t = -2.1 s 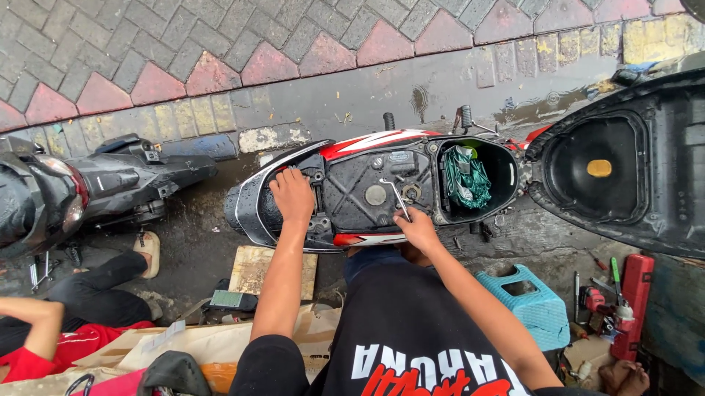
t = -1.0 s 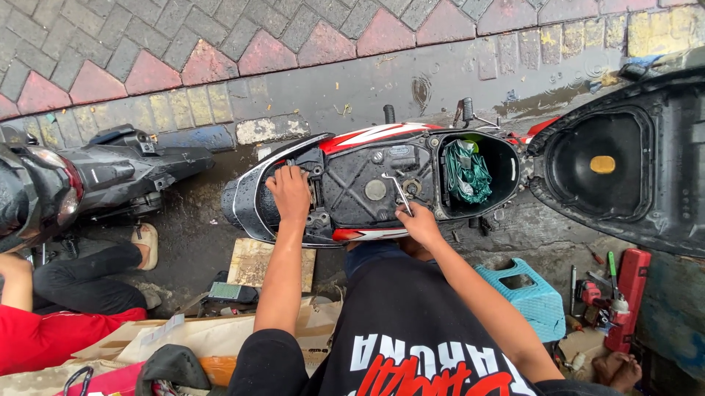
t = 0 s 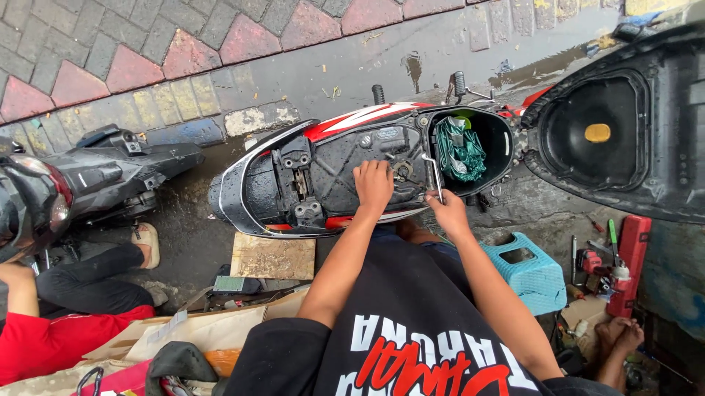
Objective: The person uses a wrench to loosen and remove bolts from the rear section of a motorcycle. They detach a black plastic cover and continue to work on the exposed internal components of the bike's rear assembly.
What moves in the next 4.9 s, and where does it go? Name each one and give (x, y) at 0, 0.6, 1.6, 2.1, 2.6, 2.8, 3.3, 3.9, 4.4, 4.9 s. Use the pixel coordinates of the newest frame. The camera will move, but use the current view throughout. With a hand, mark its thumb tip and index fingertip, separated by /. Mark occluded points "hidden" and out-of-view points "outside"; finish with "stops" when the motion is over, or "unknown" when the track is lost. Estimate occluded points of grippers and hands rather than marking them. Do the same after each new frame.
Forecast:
silver offset ring wrench: (437, 179) (426, 168) (417, 175) (471, 210) (606, 167) (612, 132) (532, 149) (522, 186) (480, 177) (473, 236)
black and silver U-shaped rear grab rail cover: (232, 192) (225, 188) (251, 243) (316, 228) (441, 228) (462, 234) (400, 256) (363, 262) (363, 260) (359, 255)
left hand: (392, 169)/(387, 167) (263, 184)/(230, 178) (247, 283)/(266, 252) (305, 240)/(326, 221) (430, 225)/(459, 222) (441, 237)/(468, 243) (359, 251)/(409, 228) (355, 257)/(345, 281) (360, 258)/(349, 280) (364, 248)/(354, 270)
right hand: (429, 200)/(428, 196) (420, 190)/(419, 188) (417, 190)/(411, 195) (486, 233)/(431, 213) (579, 167)/(574, 138) (564, 162)/(540, 126) (496, 161)/(485, 160) (544, 206)/(514, 193) (500, 196)/(482, 194) (489, 247)/(462, 243)

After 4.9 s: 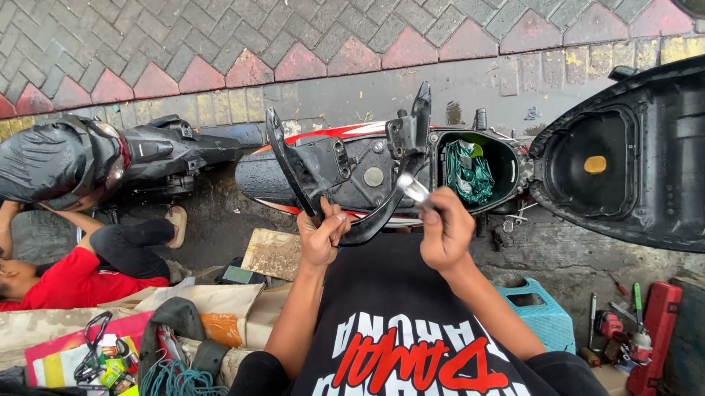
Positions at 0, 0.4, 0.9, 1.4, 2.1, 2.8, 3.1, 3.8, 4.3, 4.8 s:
silver offset ring wrench: (424, 198) (393, 184) (427, 171) (412, 173) (364, 134) (380, 134) (404, 186) (439, 180) (403, 187) (400, 187)
black and silver U-shaped rear grab rail cover: (344, 229) (347, 233) (325, 228) (255, 216) (243, 181) (246, 181) (261, 179) stops
left hand: (344, 213)/(332, 230) (346, 221)/(332, 237) (324, 209)/(317, 226) (295, 246)/(302, 248) (264, 233)/(235, 204) (248, 205)/(274, 211) (266, 202)/(288, 209) stops
right hand: (434, 206)/(417, 206) (409, 192)/(393, 198) (434, 188)/(419, 190) (399, 160)/(385, 169) (352, 118)/(348, 132) (369, 133)/(370, 137) (393, 179)/(391, 180) (435, 166)/(430, 182) (399, 197)/(404, 195) (399, 195)/(404, 192)

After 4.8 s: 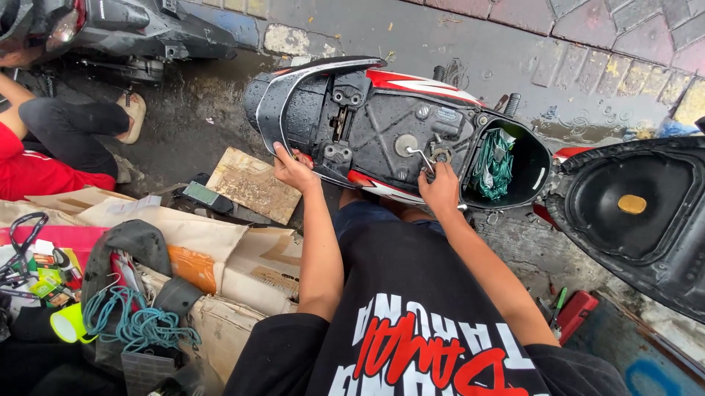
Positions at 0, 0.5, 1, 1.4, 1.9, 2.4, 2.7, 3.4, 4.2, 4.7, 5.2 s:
silver offset ring wrench: (427, 164) (413, 160) (362, 147) (362, 153) (361, 151) (360, 152) (349, 139) (347, 138) (420, 148) (390, 143) (388, 121)
right hand: (423, 172)/(430, 171) (403, 173)/(404, 166) (355, 155)/(357, 149) (354, 152)/(355, 151) (348, 150)/(353, 150) (346, 154)/(354, 152) (347, 146)/(354, 159) (347, 146)/(353, 155) (425, 151)/(419, 154) (372, 150)/(376, 148) (370, 135)/(372, 134)

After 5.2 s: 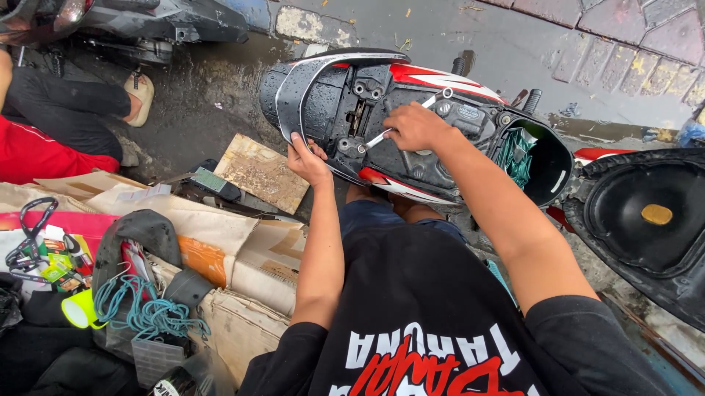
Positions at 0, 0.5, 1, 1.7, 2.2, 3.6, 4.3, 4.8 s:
silver offset ring wrench: (404, 120) (360, 194) (406, 135) (395, 104) (384, 103) (457, 157) (377, 150) (369, 144)
right hand: (386, 134)/(387, 132) (363, 179)/(356, 188) (392, 144)/(401, 143) (376, 134)/(382, 127) (373, 133)/(379, 125) (449, 167)/(458, 164) (377, 156)/(377, 150) (355, 147)/(356, 143)

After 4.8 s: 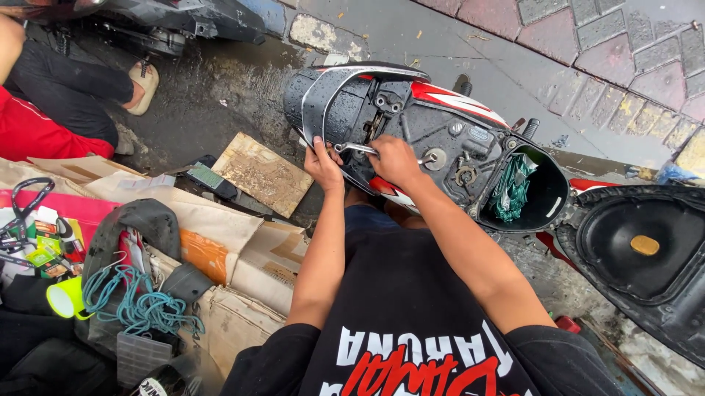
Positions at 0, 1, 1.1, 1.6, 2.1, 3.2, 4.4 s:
silver offset ring wrench: (383, 154) (376, 156) (376, 155) (372, 157) (359, 148) (421, 139) (389, 188)
left hand: (315, 138)/(330, 147) (312, 139)/(328, 149) (312, 138)/(328, 148) (313, 138)/(328, 149) (326, 145)/(325, 151) (336, 160)/(330, 149) (337, 162)/(331, 154)
right hand: (370, 156)/(371, 152) (359, 158)/(366, 151) (359, 156)/(365, 150) (357, 156)/(364, 152) (355, 156)/(369, 151) (401, 144)/(410, 140) (373, 168)/(375, 181)

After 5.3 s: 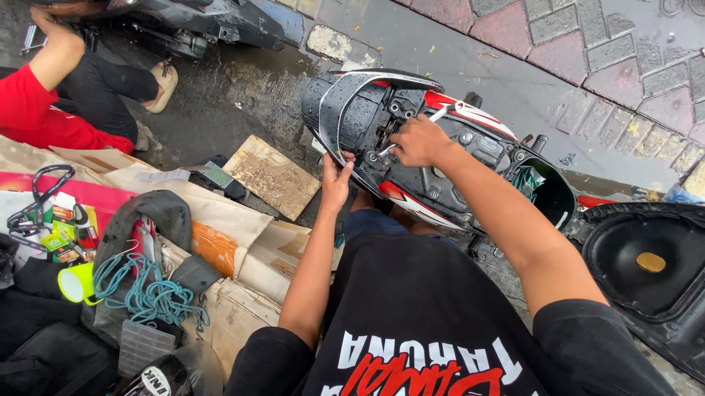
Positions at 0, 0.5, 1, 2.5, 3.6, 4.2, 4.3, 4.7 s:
silver offset ring wrench: (419, 130) (396, 197) (413, 159) (393, 168) (408, 113) (375, 199) (372, 183) (424, 139)
right hand: (393, 151)/(396, 145) (382, 172)/(377, 192) (390, 158)/(394, 159) (388, 167)/(394, 173) (381, 153)/(390, 142) (372, 180)/(364, 199) (367, 176)/(367, 193) (387, 159)/(401, 154)

